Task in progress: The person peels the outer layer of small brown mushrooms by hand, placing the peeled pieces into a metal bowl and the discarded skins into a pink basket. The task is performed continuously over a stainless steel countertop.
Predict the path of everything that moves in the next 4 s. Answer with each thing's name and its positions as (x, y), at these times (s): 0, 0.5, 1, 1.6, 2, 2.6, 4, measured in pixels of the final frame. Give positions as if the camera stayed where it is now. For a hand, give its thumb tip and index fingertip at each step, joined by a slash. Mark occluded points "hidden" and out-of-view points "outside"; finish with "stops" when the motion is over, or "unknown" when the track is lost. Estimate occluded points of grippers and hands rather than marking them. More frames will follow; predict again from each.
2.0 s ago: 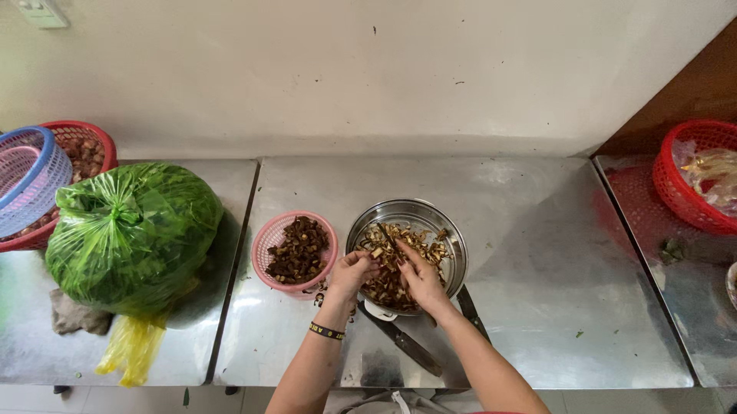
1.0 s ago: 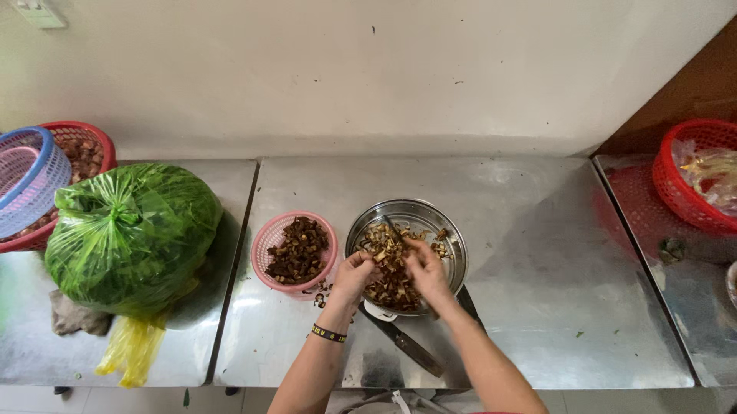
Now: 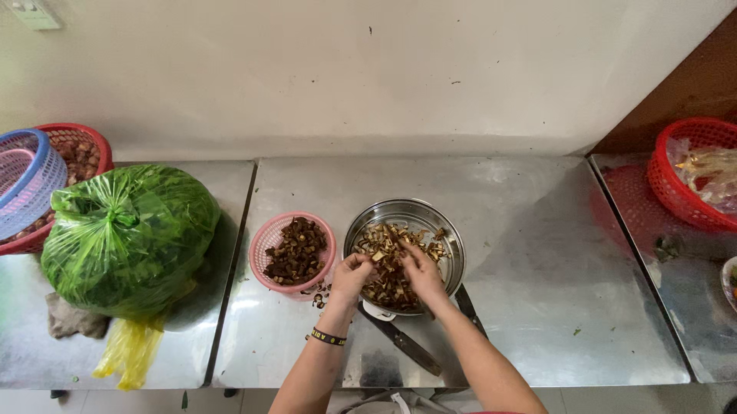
dark-bladed kitchen knife: (398, 244) (376, 258) (375, 256) (403, 248) (376, 257) (389, 248) (376, 253)
right hand: (404, 258)/(400, 238) (387, 276)/(381, 249) (385, 273)/(380, 254) (406, 259)/(403, 238) (386, 277)/(381, 253) (396, 257)/(388, 248) (385, 270)/(381, 251)

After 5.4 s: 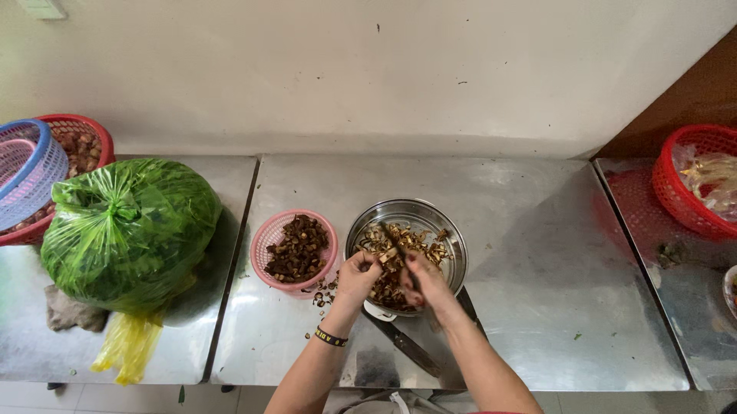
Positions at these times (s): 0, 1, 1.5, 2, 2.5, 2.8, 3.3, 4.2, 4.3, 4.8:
dark-bladed kitchen knife: (402, 254) (419, 259) (406, 258) (411, 261) (370, 275) (381, 269) (400, 269) (398, 266) (380, 266) (410, 255)
small brown mushroom: hidden hidden hidden (312, 263) (359, 274) (370, 269) (384, 266) (377, 262) stops
left hand: (379, 264)/(378, 266) (289, 276)/(291, 271) (290, 286)/(290, 276) (309, 266)/(313, 260) (362, 271)/(366, 267) (375, 269)/(377, 266) (378, 272)/(381, 268) (373, 268)/(376, 266) stops
right hand: (411, 259)/(398, 253) (429, 275)/(415, 261) (414, 270)/(400, 259) (417, 278)/(413, 257) (377, 296)/(376, 264) (388, 290)/(387, 264) (406, 275)/(398, 258) (404, 286)/(400, 257) (394, 288)/(388, 255) (405, 262)/(404, 239)

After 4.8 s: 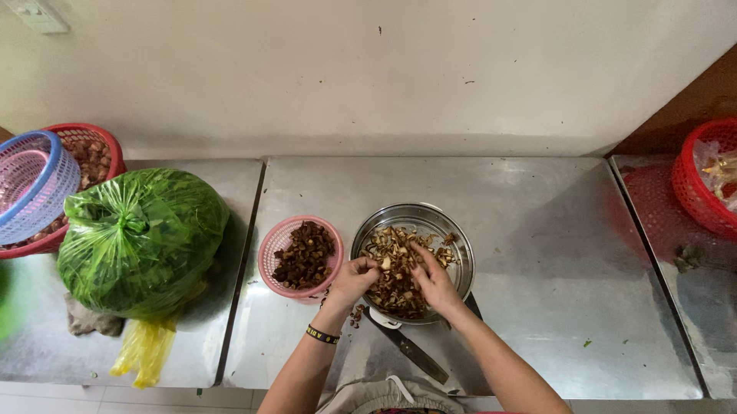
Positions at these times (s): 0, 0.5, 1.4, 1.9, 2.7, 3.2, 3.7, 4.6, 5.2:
dark-bladed kitchen knife: (417, 258) (387, 267) (387, 269) (389, 261) (408, 261) (405, 266) (387, 268) stops
right hand: (412, 264)/(411, 241) (398, 288)/(395, 266) (399, 291)/(394, 263) (403, 281)/(397, 261) (414, 260)/(416, 287) (411, 277)/(407, 255) (399, 290)/(398, 263) stops

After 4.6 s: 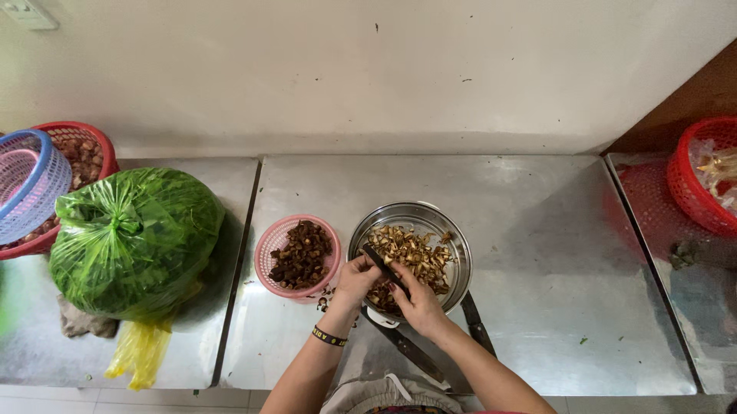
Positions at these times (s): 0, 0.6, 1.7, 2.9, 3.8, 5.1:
dark-bladed kitchen knife: (385, 267) (384, 264) (383, 263) (388, 257) (382, 262) (410, 261)
left hand: (381, 266)/(385, 264) (381, 263)/(383, 266) (381, 258)/(384, 262) (376, 252)/(377, 250) (380, 259)/(382, 260) (296, 268)/(293, 264)
right hand: (395, 289)/(394, 263) (397, 286)/(395, 258) (395, 284)/(392, 258) (398, 276)/(400, 246) (394, 281)/(390, 257) (421, 275)/(407, 263)

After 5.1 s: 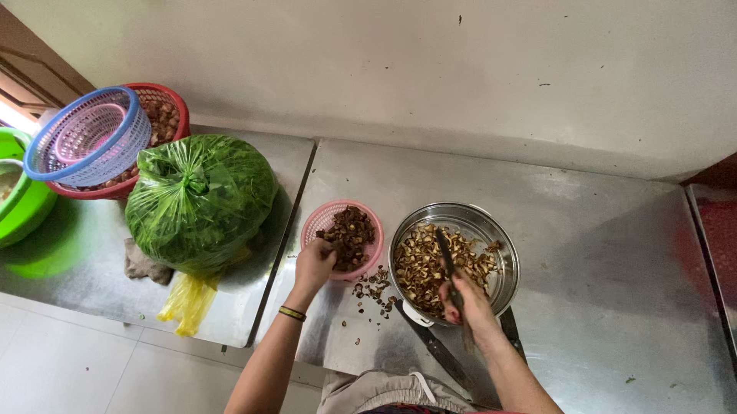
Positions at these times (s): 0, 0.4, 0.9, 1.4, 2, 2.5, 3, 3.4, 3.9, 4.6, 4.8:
dark-bladed kitchen knife: (449, 263) (365, 286) (361, 287) (358, 286) (363, 283) (378, 282) (386, 274) (407, 265) (417, 251) stops
small brown mushroom: (334, 247) (358, 290) (364, 299) (362, 302) (365, 297) (360, 290) (372, 275) (402, 260) (412, 257) stops
left hand: (335, 251)/(332, 246) (358, 266)/(364, 269) (361, 277)/(371, 282) (360, 281)/(373, 287) (363, 292)/(371, 292) (353, 290)/(369, 291) (375, 280)/(374, 268) (400, 256)/(409, 250) (415, 253)/(421, 248) stops
right hand: (459, 279)/(445, 265) (378, 308)/(375, 269) (370, 307)/(369, 269) (366, 304)/(366, 279) (370, 294)/(365, 286) (380, 281)/(371, 265) (398, 288)/(387, 271) (415, 288)/(414, 259) (423, 271)/(423, 249) (426, 281)/(425, 250) (426, 270)/(426, 250)

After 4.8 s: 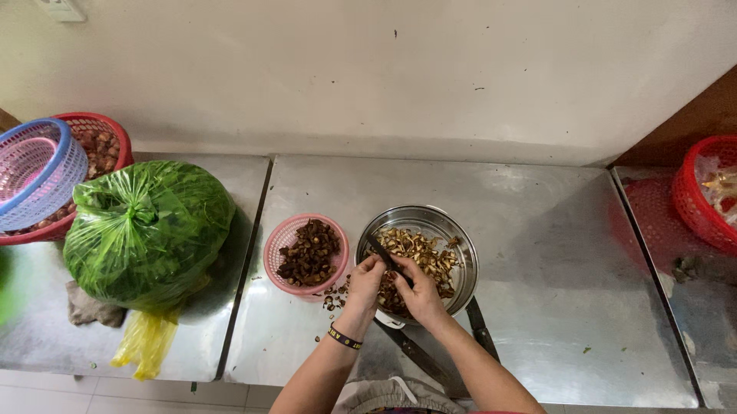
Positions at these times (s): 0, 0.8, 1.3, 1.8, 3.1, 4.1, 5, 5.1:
dark-bladed kitchen knife: (386, 258) (386, 264) (428, 256) (386, 263) (388, 268) (390, 265) (439, 270) (436, 271)
left hand: (384, 259)/(391, 256) (382, 262)/(389, 260) (379, 260)/(382, 260) (382, 266)/(384, 264) (382, 266)/(384, 267) (390, 271)/(392, 272) (304, 260)/(301, 254) (289, 261)/(287, 255)
right hand: (394, 274)/(391, 254) (397, 287)/(394, 257) (425, 260)/(425, 242) (394, 276)/(388, 257) (399, 286)/(393, 256) (401, 281)/(397, 262) (438, 272)/(433, 256) (435, 271)/(429, 256)

